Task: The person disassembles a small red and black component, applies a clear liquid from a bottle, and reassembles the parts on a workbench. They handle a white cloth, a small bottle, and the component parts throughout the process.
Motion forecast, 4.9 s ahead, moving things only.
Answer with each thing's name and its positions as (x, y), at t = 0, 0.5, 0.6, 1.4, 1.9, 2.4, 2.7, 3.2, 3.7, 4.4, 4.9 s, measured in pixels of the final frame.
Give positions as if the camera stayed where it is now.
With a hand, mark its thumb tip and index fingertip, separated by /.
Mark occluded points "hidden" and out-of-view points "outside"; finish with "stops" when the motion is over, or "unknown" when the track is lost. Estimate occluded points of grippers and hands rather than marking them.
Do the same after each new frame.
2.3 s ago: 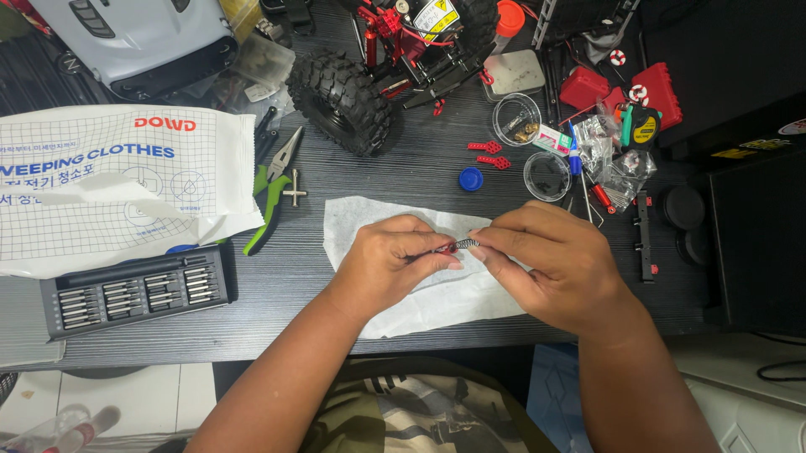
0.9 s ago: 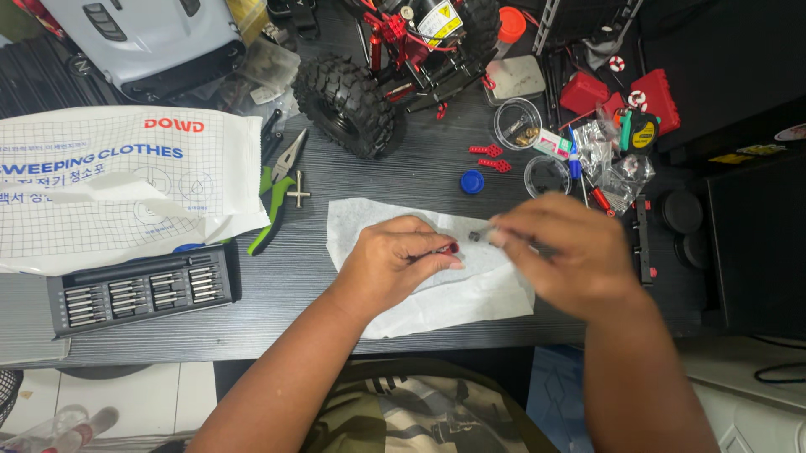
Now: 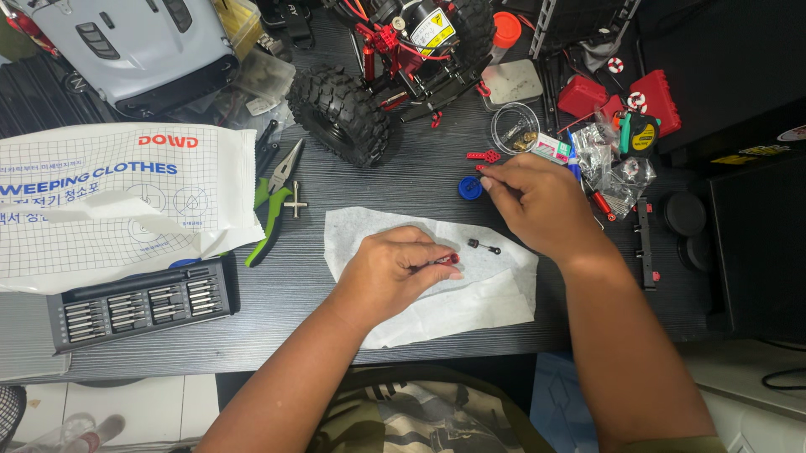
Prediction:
red shock absorber body: (447, 259) (448, 259) (447, 259) (438, 259) (439, 253) (440, 247) (440, 240) (443, 249) (436, 243) (456, 241) (470, 232)
clear oil bottle with white nozzle: hidden hidden hidden hidden hidden outside outside outside (440, 15) (440, 197) (447, 184)
small clear bottle cap: hidden hidden hidden hidden hidden hidden outside outside outside (468, 176) (467, 174)
left hand: (457, 275)/(454, 255) (457, 275)/(453, 256) (454, 271)/(453, 253) (445, 266)/(449, 245) (445, 263)/(445, 244) (451, 258)/(447, 241) (447, 248)/(445, 234) (437, 258)/(443, 242) (438, 252)/(438, 236) (464, 257)/(463, 236) (474, 241)/(476, 218)
right hand: (486, 182)/(484, 170) (497, 184)/(491, 169) (502, 195)/(497, 177) (505, 248)/(512, 231) (498, 256)/(503, 242) (481, 264)/(489, 257) (545, 64)/(530, 60) outside unknown

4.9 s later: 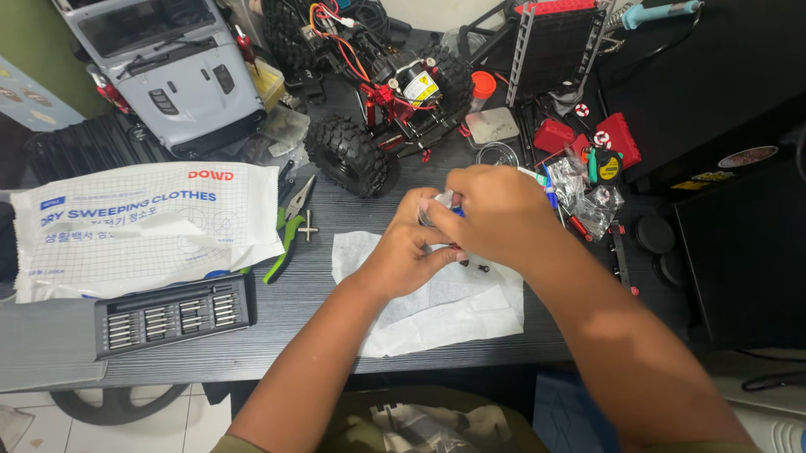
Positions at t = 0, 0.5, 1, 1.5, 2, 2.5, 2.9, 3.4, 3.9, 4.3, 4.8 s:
red shock absorber body: (458, 253) (458, 249) (457, 249) (459, 249) (457, 250) (457, 250) (460, 250) (459, 249) (459, 252) (458, 251) (414, 270)
small clear bottle cap: (447, 197) (448, 197) (448, 197) hidden hidden hidden hidden hidden (504, 223) stops
left hand: (462, 261)/(463, 240) (461, 265)/(465, 249) (462, 265)/(463, 244) (462, 266)/(464, 250) (463, 266)/(463, 252) (463, 267)/(463, 250) (466, 267)/(463, 248) (465, 266)/(464, 246) (465, 270)/(465, 251) (465, 270)/(465, 251) (428, 282)/(420, 261)
right hand: (429, 208)/(460, 205) (429, 218)/(453, 206) (442, 226)/(439, 186) (433, 219)/(460, 205) (436, 209)/(461, 206) (479, 199)/(474, 187) (499, 235)/(496, 226) (465, 203)/(463, 180) (503, 205)/(508, 204) (502, 244)/(504, 241) (516, 239)/(528, 239)

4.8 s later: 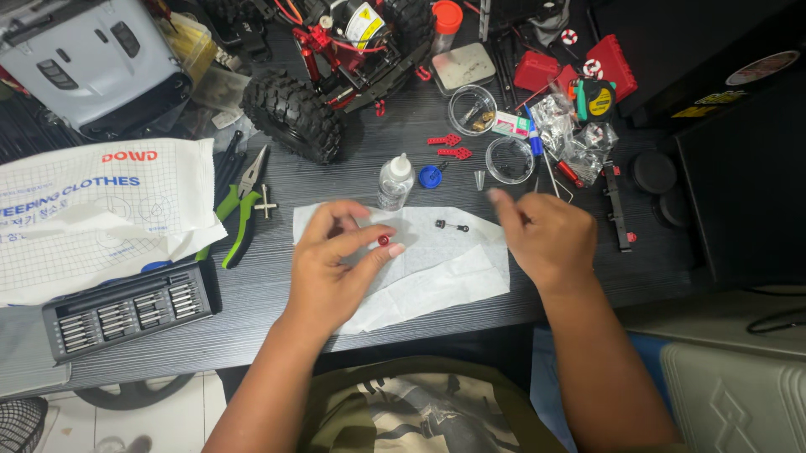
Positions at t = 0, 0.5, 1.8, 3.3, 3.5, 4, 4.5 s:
red shock absorber body: (383, 240) (384, 248) (389, 254) stops
clear oil bottle with white nozzle: (395, 182) (395, 182) (439, 220) stops
left hand: (399, 252)/(389, 230) (396, 258)/(389, 238) (401, 268)/(388, 243) (400, 269)/(390, 248) stops
right hand: (500, 196)/(514, 194) (401, 218)/(411, 164) (463, 225)/(451, 194) (472, 207)/(455, 195) stops

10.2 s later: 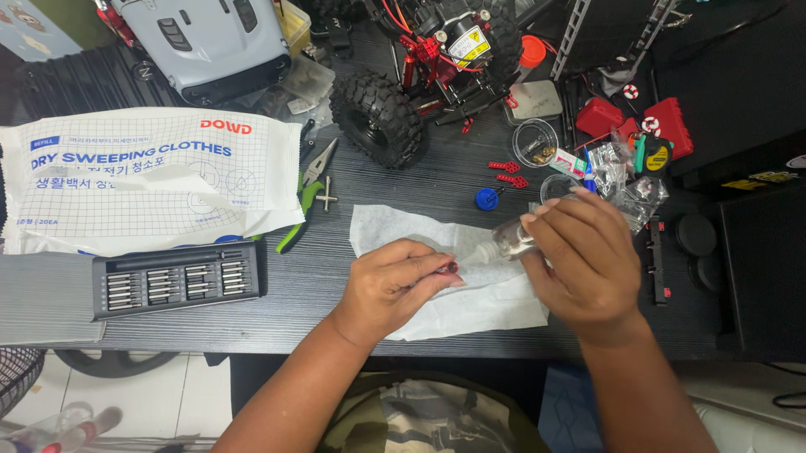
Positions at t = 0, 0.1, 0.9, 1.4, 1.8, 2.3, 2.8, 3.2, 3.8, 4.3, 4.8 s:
black shock piston rod with cap: hidden hidden (501, 248) (501, 248) (502, 248) (520, 231) (502, 255) (472, 263) (458, 261) stops
clear oil bottle with white nozzle: (515, 238) (517, 237) (459, 170) stops
right hand: (533, 236)/(527, 217) (531, 237)/(530, 214) (442, 193)/(458, 155) (518, 245)/(522, 228) (510, 259)/(515, 251) (537, 240)/(537, 232) (527, 261)/(526, 246) (490, 266)/(493, 255) (475, 267)/(476, 253) (476, 272)/(471, 255) (474, 275)/(467, 254)

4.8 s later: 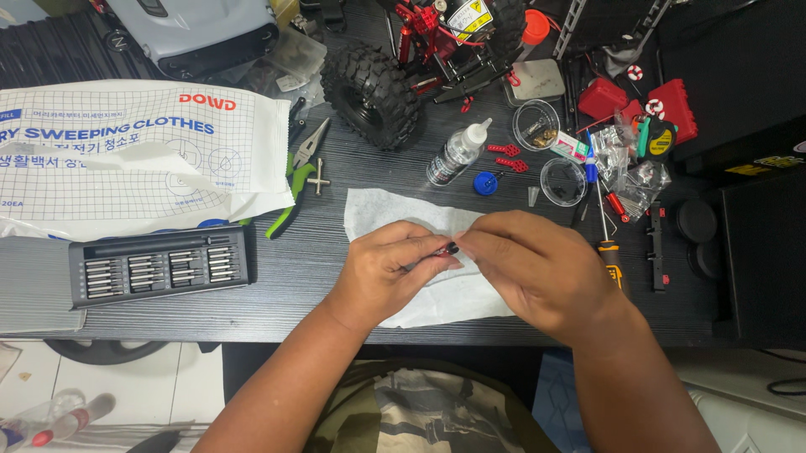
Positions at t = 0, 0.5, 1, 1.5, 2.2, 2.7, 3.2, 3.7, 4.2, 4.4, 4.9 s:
right hand: (473, 260)/(466, 237) (475, 259)/(466, 239) (470, 255)/(469, 236) (472, 253)/(467, 236) (464, 260)/(468, 221) (461, 264)/(459, 225) (451, 260)/(449, 231) (449, 261)/(450, 237) (452, 263)/(454, 240) (451, 266)/(453, 230) (450, 265)/(454, 232)

